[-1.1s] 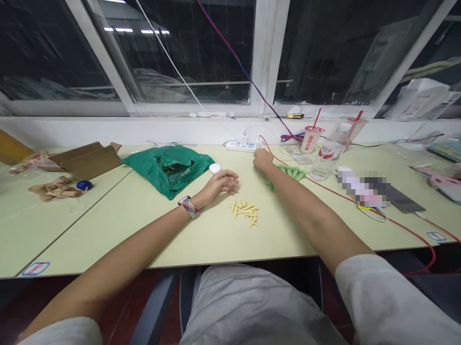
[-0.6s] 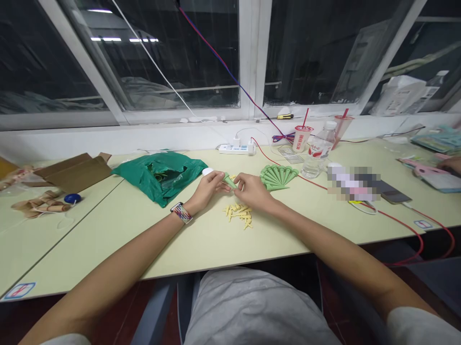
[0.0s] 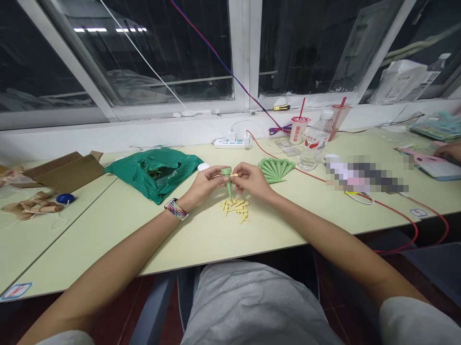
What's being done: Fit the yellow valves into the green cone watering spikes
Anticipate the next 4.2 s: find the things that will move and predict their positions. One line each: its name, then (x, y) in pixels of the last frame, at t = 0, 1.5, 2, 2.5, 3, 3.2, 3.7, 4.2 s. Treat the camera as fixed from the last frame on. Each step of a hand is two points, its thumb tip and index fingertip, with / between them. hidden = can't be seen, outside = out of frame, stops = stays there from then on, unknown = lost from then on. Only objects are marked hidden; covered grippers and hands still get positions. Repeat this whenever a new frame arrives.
green cone watering spike: (228, 180) (213, 171) (222, 175) (272, 191) (279, 188) (275, 188) (275, 189) hidden
small yellow valve: (234, 175) (238, 185) hidden hidden hidden hidden hidden hidden
left hand: (228, 179)/(230, 168) (214, 167)/(211, 163) (225, 178)/(220, 170) (221, 174)/(225, 172) (221, 175)/(224, 173) (223, 178)/(227, 176) (250, 217)/(264, 205) (230, 196)/(240, 186)
right hand: (229, 179)/(234, 177) (237, 190)/(235, 191) (232, 182)/(231, 183) (282, 189)/(275, 188) (288, 186)/(282, 182) (284, 190)/(278, 184) (285, 184)/(281, 181) (266, 194)/(259, 186)

